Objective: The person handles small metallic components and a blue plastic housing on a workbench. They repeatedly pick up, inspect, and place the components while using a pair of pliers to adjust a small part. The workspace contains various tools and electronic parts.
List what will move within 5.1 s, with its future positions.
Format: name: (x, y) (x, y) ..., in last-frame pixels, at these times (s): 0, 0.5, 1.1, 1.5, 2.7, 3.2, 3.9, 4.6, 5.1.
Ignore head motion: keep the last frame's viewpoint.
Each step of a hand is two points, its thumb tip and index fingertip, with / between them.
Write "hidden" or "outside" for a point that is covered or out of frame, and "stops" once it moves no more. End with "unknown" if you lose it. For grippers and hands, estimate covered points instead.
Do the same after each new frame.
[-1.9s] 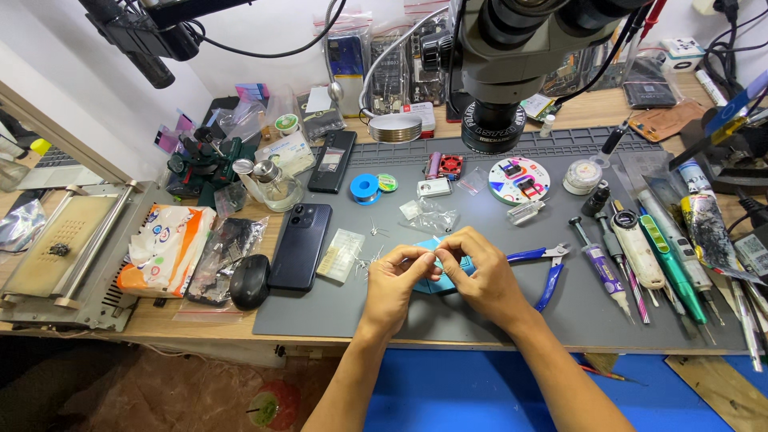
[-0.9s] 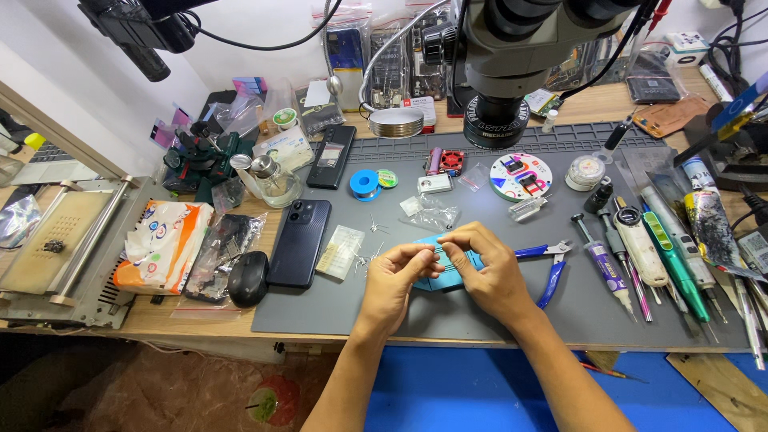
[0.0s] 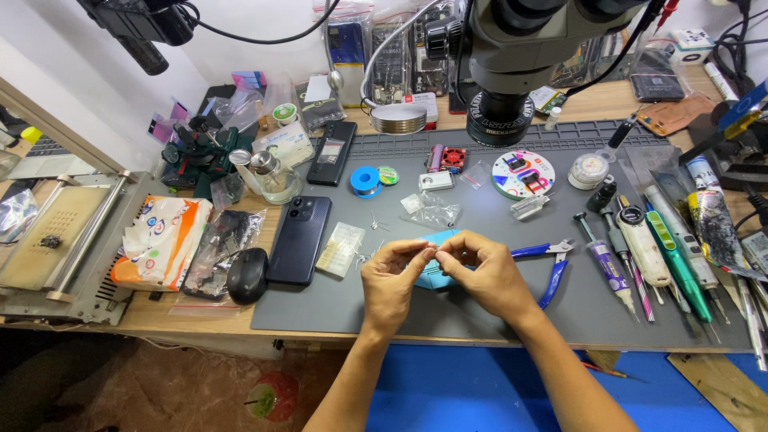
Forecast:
left hand: (433, 252)/(427, 241) (431, 253)/(423, 247) (417, 244)/(409, 240) (421, 246)/(411, 243) (424, 248)/(417, 243) (446, 262)/(439, 250) (435, 254)/(445, 253) (443, 268)/(445, 262) (426, 252)/(426, 246)
right hand: (435, 258)/(437, 255) (443, 251)/(440, 254) (442, 245)/(438, 246) (436, 254)/(432, 249) (445, 249)/(441, 249) (454, 243)/(460, 239) (457, 238)/(463, 233) (451, 247)/(454, 239) (438, 255)/(441, 247)

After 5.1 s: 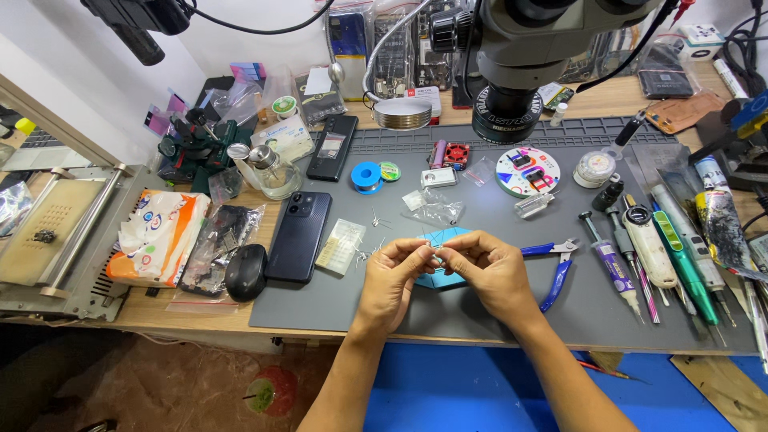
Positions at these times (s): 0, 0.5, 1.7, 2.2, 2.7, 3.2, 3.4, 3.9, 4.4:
small LED component with wire legs: (436, 254) (440, 255) (444, 257) (459, 274) (454, 257) (442, 253) stops
left hand: (427, 248)/(428, 243) (437, 255)/(437, 249) (439, 255)/(439, 258) (456, 275)/(455, 272) (438, 261)/(445, 245) (445, 261)/(445, 251) (442, 261)/(443, 246) (440, 263)/(442, 256) (440, 259)/(447, 253)
right hand: (440, 252)/(444, 244) (442, 257)/(442, 250) (446, 254)/(449, 233) (464, 272)/(461, 272) (463, 255)/(466, 256) (451, 257)/(451, 255) (447, 260)/(448, 257) (450, 258)/(448, 260) (446, 263)/(448, 265)

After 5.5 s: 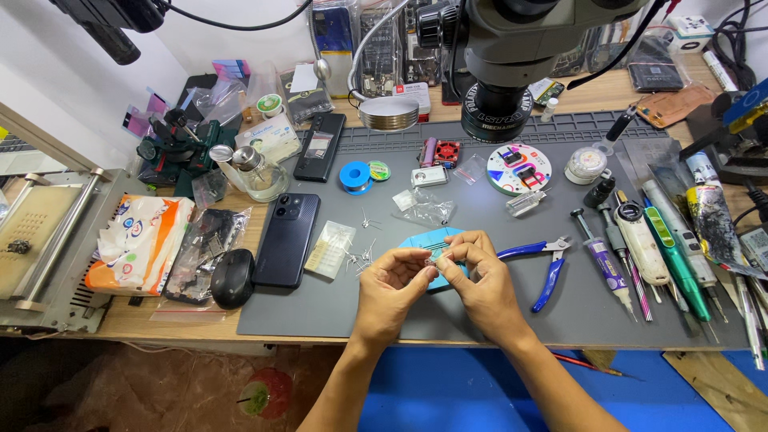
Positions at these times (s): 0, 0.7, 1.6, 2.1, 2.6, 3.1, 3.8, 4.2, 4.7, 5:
left hand: (434, 270)/(429, 251) (427, 263)/(430, 252) (423, 262)/(428, 259) (422, 262)/(426, 261) (422, 261)/(434, 256) (426, 262)/(429, 256) (423, 262)/(429, 256) (428, 263)/(431, 256) (431, 268)/(434, 265) (415, 259)/(420, 258)
right hand: (439, 260)/(442, 267) (437, 259)/(438, 263) (441, 260)/(442, 265) (441, 259)/(441, 264) (445, 258)/(445, 266) (447, 254)/(444, 264) (446, 255)/(444, 263) (439, 260)/(438, 268) (437, 267)/(439, 272) (446, 257)/(447, 246)

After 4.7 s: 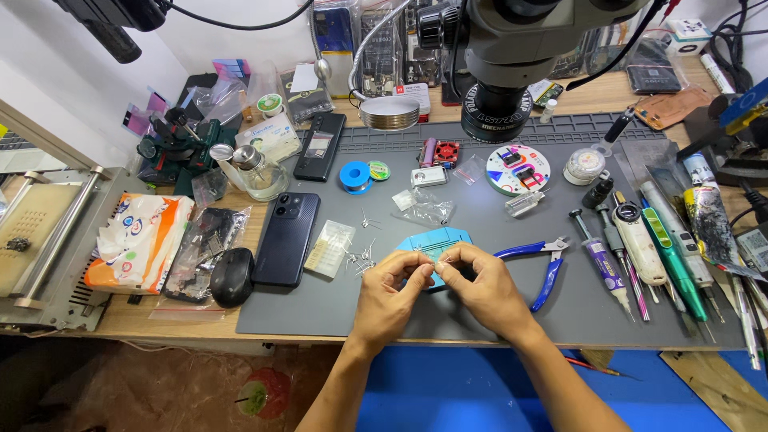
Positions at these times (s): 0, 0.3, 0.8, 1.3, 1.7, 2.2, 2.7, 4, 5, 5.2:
small LED component with wire legs: (434, 265) (427, 251) (432, 273) (438, 289) (435, 289) (449, 282) (446, 298) (450, 297) stops
left hand: (430, 267)/(433, 264) (415, 258)/(419, 257) (428, 269)/(435, 269) (433, 282)/(440, 277) (425, 297)/(429, 294) (427, 291)/(435, 288) (439, 295)/(446, 300) (441, 296)/(449, 294) stops
right hand: (436, 266)/(439, 271) (446, 256)/(447, 245) (439, 278)/(432, 276) (442, 287)/(443, 288) (445, 291)/(445, 285) (473, 280)/(460, 279) (449, 305)/(450, 302) (455, 301)/(458, 299) (452, 301)/(453, 298) (462, 293)/(464, 301)

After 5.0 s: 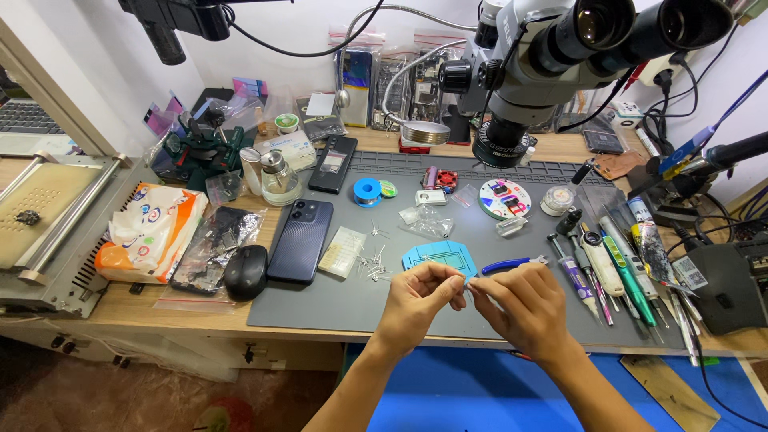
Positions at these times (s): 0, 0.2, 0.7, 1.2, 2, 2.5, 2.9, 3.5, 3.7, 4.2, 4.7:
right hand: (473, 288)/(475, 284) (476, 285)/(477, 293) (476, 278)/(474, 287) (467, 283)/(466, 284) (471, 285)/(472, 297) (469, 283)/(464, 285) (470, 278)/(468, 286) (474, 282)/(476, 297) (476, 289)/(472, 299) (478, 286)/(480, 301) (478, 284)/(476, 275)

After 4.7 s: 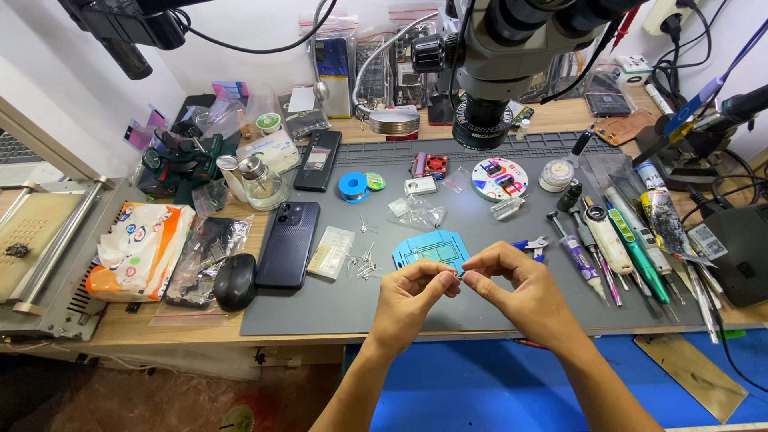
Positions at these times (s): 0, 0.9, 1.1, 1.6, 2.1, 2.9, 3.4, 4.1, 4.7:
small LED component with wire legs: (461, 272) (470, 268) (467, 267) (418, 247) (422, 248) (445, 203) (434, 219) (430, 230) (433, 227)
small loose LED with wire legs: hidden hidden hidden hidden (418, 247) (410, 212) (418, 228) (424, 234) (424, 233)
left hand: (451, 276)/(456, 273) (358, 253)/(347, 246) (380, 250)/(382, 243) (388, 247)/(395, 238) (418, 250)/(418, 243) (406, 215)/(408, 209) (415, 230)/(416, 225) (427, 233)/(426, 230) (414, 228)/(425, 222)
right hand: (465, 277)/(464, 267) (473, 271)/(471, 268) (471, 270)/(469, 268) (422, 249)/(426, 245) (423, 247)/(427, 243) (455, 202)/(445, 202) (443, 217)/(434, 216) (431, 229)/(433, 230) (437, 227)/(438, 229)

